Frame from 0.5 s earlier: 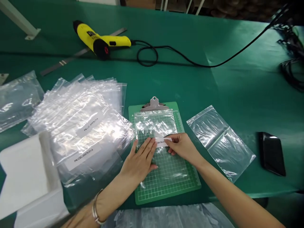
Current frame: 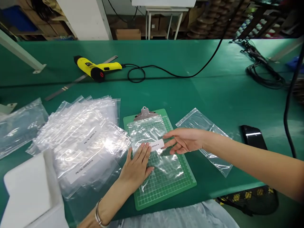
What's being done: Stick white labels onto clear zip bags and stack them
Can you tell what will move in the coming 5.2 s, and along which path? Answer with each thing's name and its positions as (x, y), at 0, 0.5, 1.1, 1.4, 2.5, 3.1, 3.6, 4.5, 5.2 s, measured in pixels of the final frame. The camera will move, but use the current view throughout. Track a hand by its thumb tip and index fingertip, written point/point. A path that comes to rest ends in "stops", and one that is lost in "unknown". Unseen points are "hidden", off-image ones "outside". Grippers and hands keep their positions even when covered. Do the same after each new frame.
clear zip bag: (153, 151) (153, 151) (156, 163) (151, 149) (81, 152) (88, 163) stops
white printed label: (152, 146) (153, 148) (155, 155) (147, 138) (83, 144) (90, 171) stops
folded white label backing strip: (32, 193) (32, 193) (32, 193) (32, 193) (32, 193) (48, 200) (35, 227) (28, 222) (21, 214)
left hand: (151, 164)/(151, 147) (152, 164)/(152, 148) (144, 135)/(140, 136) (130, 118)/(128, 122) (54, 123)/(55, 123) outside outside outside unknown
right hand: (165, 132)/(162, 137) (157, 157)/(156, 142) (169, 168)/(173, 148) (158, 149)/(157, 134) (110, 162)/(106, 144) outside outside outside outside

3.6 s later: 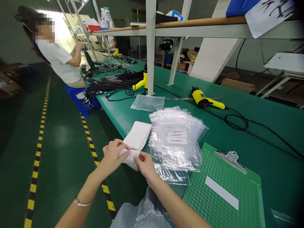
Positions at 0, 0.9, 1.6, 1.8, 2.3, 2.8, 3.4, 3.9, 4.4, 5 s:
clear zip bag: (287, 220) (287, 220) (287, 220) (287, 220) (287, 220) outside (278, 201) (227, 205) (229, 194) (227, 192)
white printed label: hidden (131, 146) (131, 131) (195, 159) outside hidden outside outside outside outside
folded white label backing strip: (135, 144) (136, 140) (135, 133) stops
left hand: (129, 151)/(130, 149) (136, 143)/(138, 144) (133, 135)/(136, 130) (195, 186)/(212, 186) outside outside (260, 179)/(258, 178) (213, 189)/(220, 175) (217, 175)/(221, 155) (212, 174)/(216, 150)
right hand: (133, 156)/(131, 156) (134, 156)/(131, 155) (146, 153)/(143, 146) (212, 171)/(196, 168) unknown

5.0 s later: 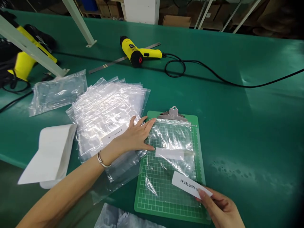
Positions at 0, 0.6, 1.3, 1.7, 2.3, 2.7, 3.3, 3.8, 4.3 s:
white printed label: (191, 186) (191, 185) (204, 171) (182, 154) (172, 154) stops
left hand: (156, 148)/(156, 119) (155, 149)/(157, 122) (152, 154)/(157, 123) (151, 154)/(158, 123) (152, 155)/(157, 123) (152, 153)/(157, 123) (152, 153)/(157, 122) (160, 153)/(160, 121) (159, 167)/(167, 152)
right hand: (199, 188)/(194, 185) (199, 187)/(192, 183) (209, 174)/(206, 171) (187, 155)/(185, 155) (175, 153)/(175, 157) (175, 153)/(174, 156) (174, 152)/(174, 156) (176, 152)/(172, 154) (178, 151)/(177, 161)

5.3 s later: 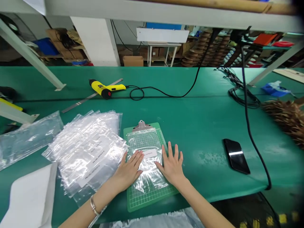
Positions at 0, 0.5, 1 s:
clear zip bag: (147, 160) (155, 168) (59, 177)
white printed label: (148, 154) (152, 164) (34, 207)
left hand: (143, 169)/(146, 155) (163, 195)/(169, 186) outside/(15, 170)
right hand: (156, 160)/(163, 146) (173, 147)/(176, 138) unknown

